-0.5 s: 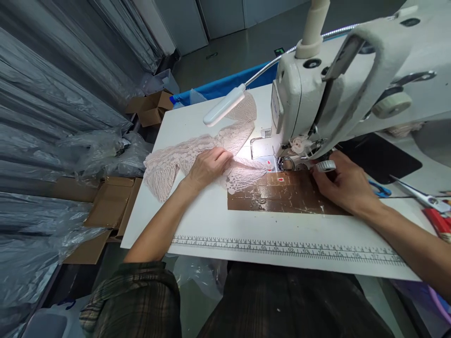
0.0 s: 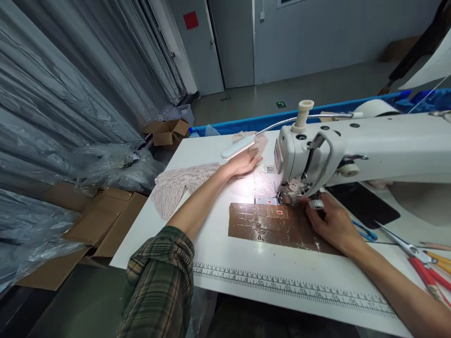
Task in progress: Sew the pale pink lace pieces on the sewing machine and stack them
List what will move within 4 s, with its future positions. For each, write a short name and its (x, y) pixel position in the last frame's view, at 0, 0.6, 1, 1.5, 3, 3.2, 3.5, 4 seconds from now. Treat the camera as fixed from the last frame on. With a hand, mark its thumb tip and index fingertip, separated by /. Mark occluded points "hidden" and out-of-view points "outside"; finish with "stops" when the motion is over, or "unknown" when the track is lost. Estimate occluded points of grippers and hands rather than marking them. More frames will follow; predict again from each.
pale pink lace piece: (185, 181) (185, 181) (185, 181) (193, 188) (175, 204) (177, 202) (227, 229) (289, 256)
left hand: (260, 158)/(259, 158) (208, 177)/(209, 167) (198, 174)/(195, 175) (167, 181)/(165, 184) (180, 195)/(182, 185) (173, 180)/(173, 176) (182, 178)/(176, 179) (239, 190)/(240, 190)
right hand: (308, 208)/(302, 208) (307, 213)/(298, 209) (308, 214)/(301, 208) (310, 218)/(305, 210) (184, 190)/(185, 196) (193, 195)/(198, 199) (238, 228)/(254, 236) (306, 254)/(299, 256)

